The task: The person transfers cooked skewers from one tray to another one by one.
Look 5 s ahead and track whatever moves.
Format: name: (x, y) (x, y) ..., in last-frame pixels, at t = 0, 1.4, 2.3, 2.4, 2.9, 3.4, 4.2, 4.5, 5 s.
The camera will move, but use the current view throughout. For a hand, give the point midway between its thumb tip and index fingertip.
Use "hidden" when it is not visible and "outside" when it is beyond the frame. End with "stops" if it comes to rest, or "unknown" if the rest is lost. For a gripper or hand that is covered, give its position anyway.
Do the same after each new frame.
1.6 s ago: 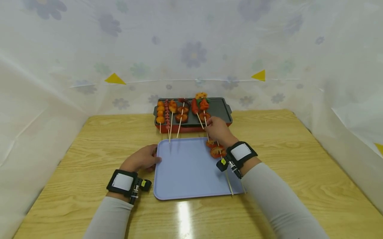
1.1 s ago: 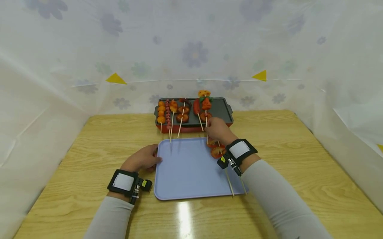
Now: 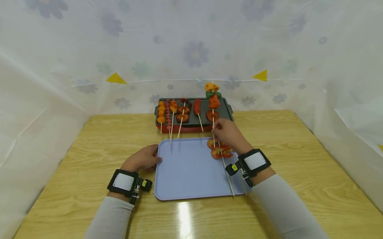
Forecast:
mixed pepper and mushroom skewer: (214, 103) (219, 124) (213, 142) (213, 142) (212, 149) (210, 151) stops
right hand: (214, 131) (224, 154) (225, 172) (224, 173) (224, 177) (224, 178) (216, 168) (215, 156) (216, 153)

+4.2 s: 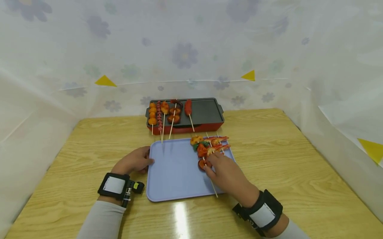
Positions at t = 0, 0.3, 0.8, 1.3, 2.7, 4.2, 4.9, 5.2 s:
red sausage skewer: (188, 107) (188, 107) (188, 107) (188, 107) (188, 107) (193, 113) stops
right hand: (208, 168) (206, 156) (207, 153) (207, 131) (194, 118) (198, 133) stops

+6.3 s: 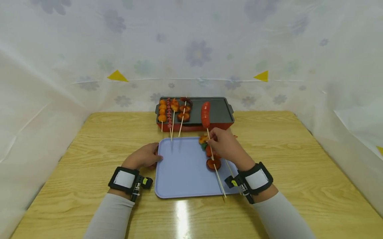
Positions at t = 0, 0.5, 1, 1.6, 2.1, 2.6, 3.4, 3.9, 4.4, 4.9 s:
red sausage skewer: (205, 115) (202, 128) (200, 135) (198, 146) (197, 148) stops
right hand: (210, 141) (210, 154) (209, 160) (210, 167) (209, 170) (204, 157) (216, 134) (243, 135) (242, 147) (240, 152)

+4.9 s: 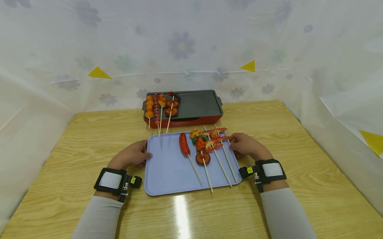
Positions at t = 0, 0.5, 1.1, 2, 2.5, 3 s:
left hand: (153, 151) (153, 151) (152, 149) (169, 125) (169, 114) (172, 119)

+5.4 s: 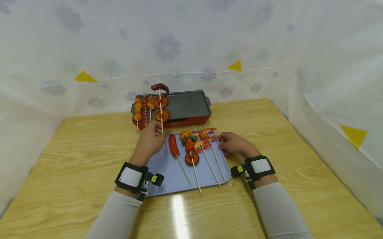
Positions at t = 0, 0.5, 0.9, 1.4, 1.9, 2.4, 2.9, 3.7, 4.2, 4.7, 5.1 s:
mushroom and octopus skewer: (161, 103) (162, 118) (161, 125) (162, 131) (165, 141) (162, 144) (159, 149) (162, 150) (166, 147) stops
left hand: (164, 131) (162, 149) (164, 157) (166, 163) (164, 172) (161, 174) (157, 177) (161, 177) (170, 176) (169, 173) (155, 147)

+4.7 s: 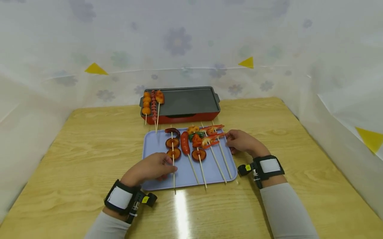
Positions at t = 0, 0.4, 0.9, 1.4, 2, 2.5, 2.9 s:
left hand: (175, 169) (163, 142) (156, 133) (159, 129) (165, 119) (161, 119) (160, 121)

